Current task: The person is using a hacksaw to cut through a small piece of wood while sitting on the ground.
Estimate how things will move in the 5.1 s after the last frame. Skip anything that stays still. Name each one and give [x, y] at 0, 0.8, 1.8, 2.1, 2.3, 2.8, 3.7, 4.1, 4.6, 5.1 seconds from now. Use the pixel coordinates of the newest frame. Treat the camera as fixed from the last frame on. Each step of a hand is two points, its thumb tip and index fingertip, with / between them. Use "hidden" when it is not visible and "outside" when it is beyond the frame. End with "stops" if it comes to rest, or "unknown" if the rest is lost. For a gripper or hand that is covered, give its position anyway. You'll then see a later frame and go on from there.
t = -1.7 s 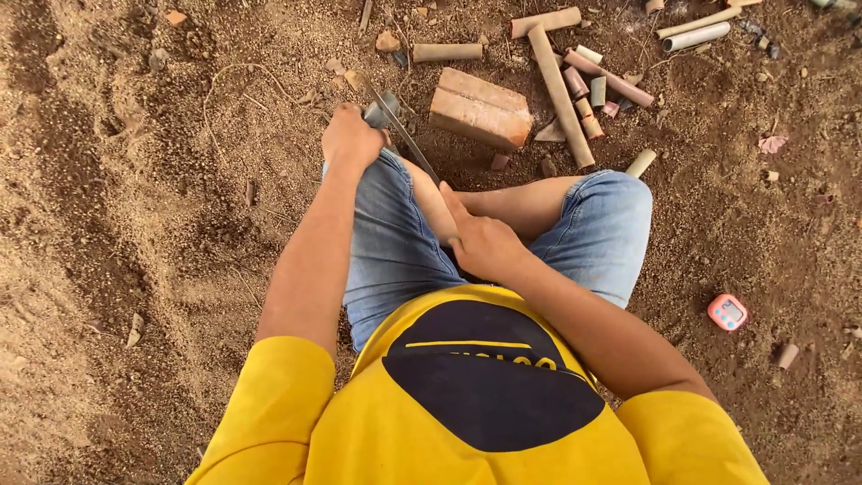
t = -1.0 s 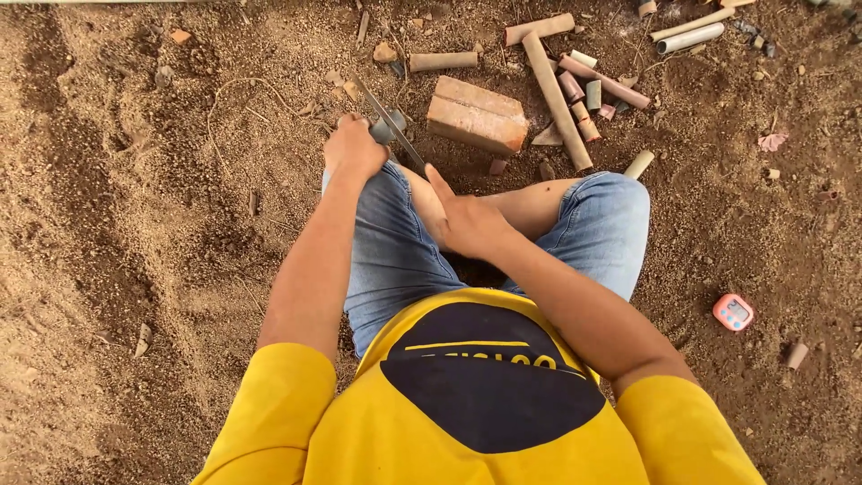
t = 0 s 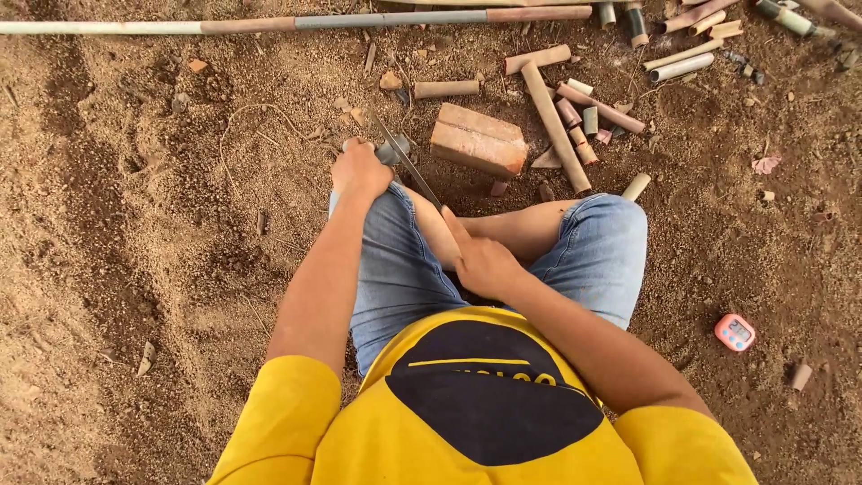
hacksaw blade with dark handle: [412, 170] [425, 189] [418, 163] [396, 154] [394, 151] [391, 146] [415, 177] [398, 148] [403, 151] [415, 171]
left hand: [377, 169]/[372, 155] [393, 174]/[373, 157] stops
right hand: [460, 260]/[450, 209] [460, 263]/[457, 212] [467, 237]/[460, 201] [450, 227]/[437, 188] [451, 227]/[435, 190] [434, 215]/[421, 174] [467, 255]/[453, 214] [439, 221]/[427, 178] [442, 222]/[432, 181] [462, 249]/[449, 209]

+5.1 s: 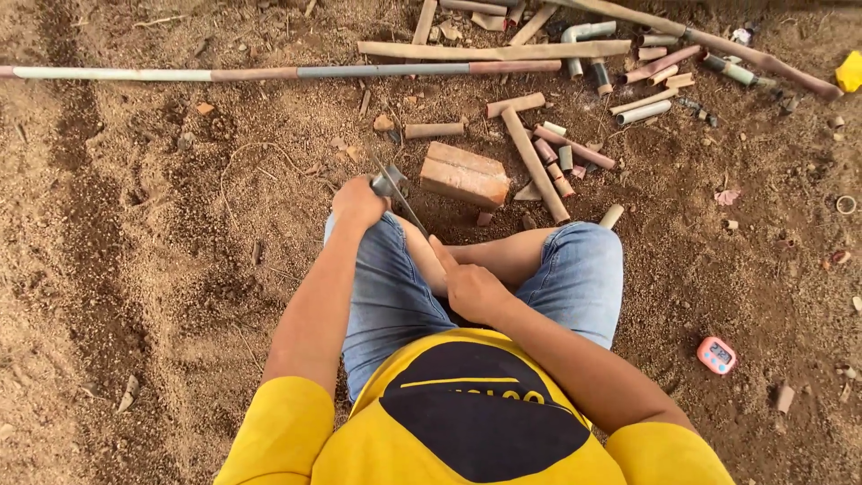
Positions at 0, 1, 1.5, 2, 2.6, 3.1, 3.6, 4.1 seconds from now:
hacksaw blade with dark handle: [405, 202] [397, 190] [392, 185] [407, 207] [417, 205] [430, 162] [407, 201] [404, 200]
right hand: [450, 274]/[437, 237] [437, 258]/[426, 220] [429, 248]/[420, 212] [450, 275]/[438, 235] [462, 280]/[453, 240] [462, 255]/[458, 219] [448, 268]/[437, 232] [449, 266]/[435, 230]

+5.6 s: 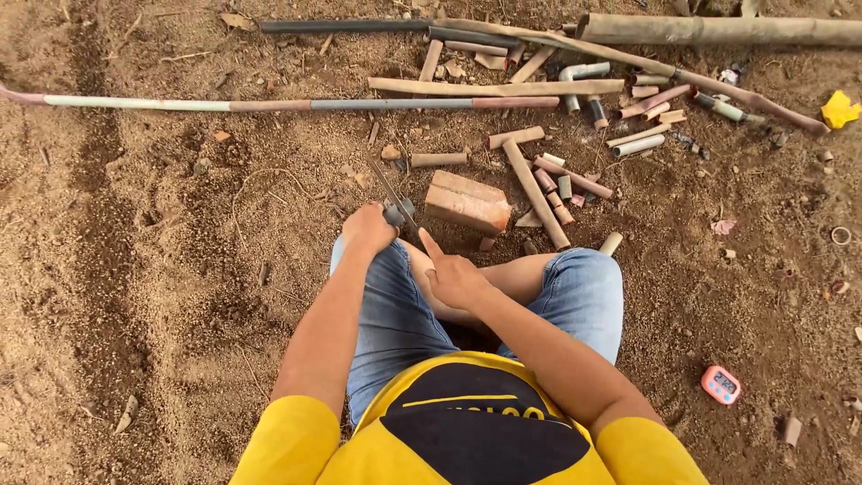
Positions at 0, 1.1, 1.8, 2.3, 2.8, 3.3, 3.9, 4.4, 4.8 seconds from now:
grey PVC pipe piece: [396, 213] [397, 206] [397, 205] [406, 205] [399, 198] [405, 207] stops
hacksaw blade with dark handle: [401, 206] [416, 218] [434, 210] [418, 214] [418, 222] [445, 210] [421, 224] [410, 209] [423, 231]
left hand: [390, 229]/[382, 218] [393, 227]/[386, 216] [399, 223]/[389, 208] [404, 224]/[397, 208] [395, 219]/[390, 206] [401, 220]/[397, 209] stops
right hand: [433, 268]/[428, 231] [452, 300]/[449, 252] [474, 301]/[474, 256] [464, 289]/[455, 252] [471, 296]/[451, 259] [473, 295]/[473, 246] [464, 291]/[461, 264] [437, 249]/[434, 234] [458, 283]/[453, 266]

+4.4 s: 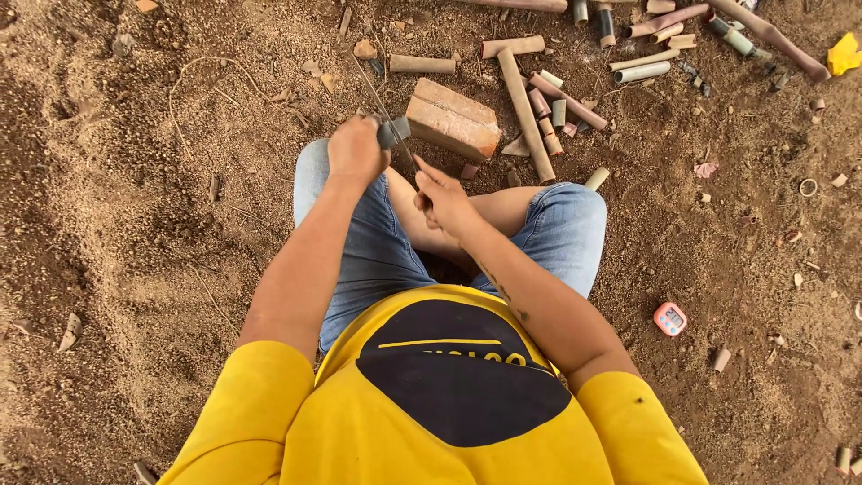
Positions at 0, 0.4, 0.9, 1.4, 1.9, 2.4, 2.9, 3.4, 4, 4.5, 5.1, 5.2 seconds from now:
hacksaw blade with dark handle: [392, 125] [405, 154] [387, 118] [403, 161] [416, 165] [397, 136] [392, 130] [412, 159] [419, 172] [424, 184] [399, 137] [411, 155]
right hand: [421, 176]/[417, 158] [442, 216]/[436, 196] [418, 175]/[414, 157] [442, 222]/[433, 202] [460, 225]/[450, 209] [432, 194]/[425, 177] [425, 184]/[420, 167] [457, 225]/[448, 210] [465, 234]/[457, 219] [469, 243]/[462, 225] [435, 193]/[429, 178] [450, 216]/[442, 199]

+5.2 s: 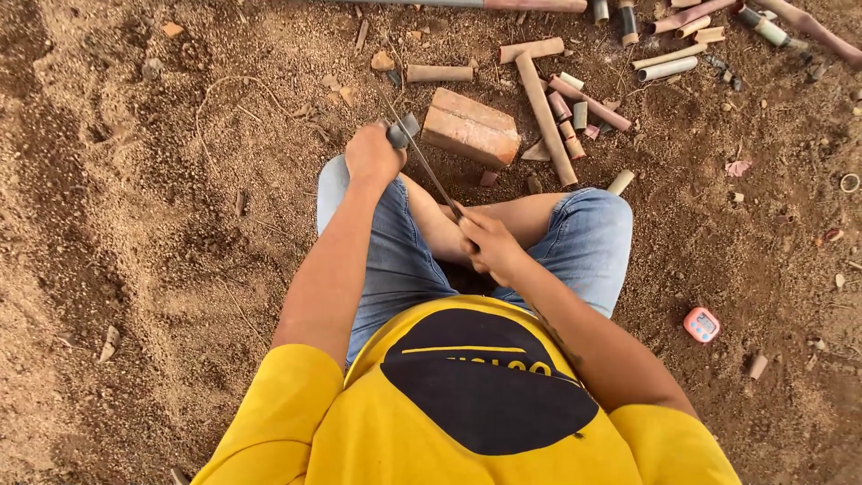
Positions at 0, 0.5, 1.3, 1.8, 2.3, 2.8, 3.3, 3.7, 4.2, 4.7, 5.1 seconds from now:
hacksaw blade with dark handle: [422, 159] [425, 167] [426, 170] [419, 161] [427, 176] [425, 167] [408, 142] [424, 160] [424, 167] [436, 176] [408, 134]
right hand: [462, 218]/[454, 201] [472, 227]/[464, 210] [469, 222]/[458, 210] [459, 215]/[453, 202] [466, 231]/[455, 218] [465, 223]/[458, 208] [444, 193]/[437, 179] [470, 221]/[462, 208] [469, 231]/[461, 213] [481, 247]/[477, 220] [452, 212]/[438, 166]

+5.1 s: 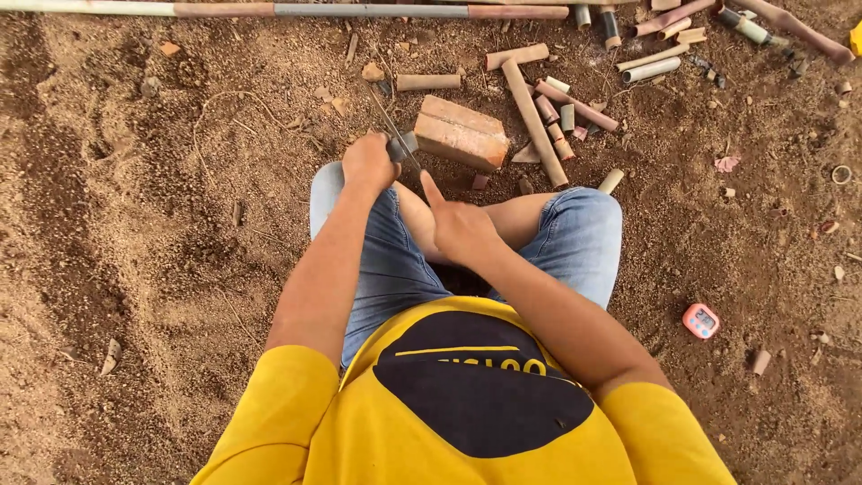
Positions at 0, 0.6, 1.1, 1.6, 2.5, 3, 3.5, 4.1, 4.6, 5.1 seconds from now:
grey PVC pipe piece: [400, 147] [402, 147] [398, 138] [392, 140] [394, 138] [391, 138] [388, 131] [396, 137] stops
hacksaw blade with dark handle: [401, 141] [406, 146] [417, 162] [421, 176] [415, 167] [421, 174] [419, 174] [421, 169] [415, 160] [403, 143]
right hand: [447, 217]/[432, 172] [450, 221]/[432, 177] [466, 248]/[448, 203] [469, 257]/[454, 215] [464, 249]/[445, 204] [469, 256]/[455, 212] [469, 260]/[454, 216] [469, 251]/[452, 205] [464, 239]/[445, 195] [449, 218]/[429, 174]

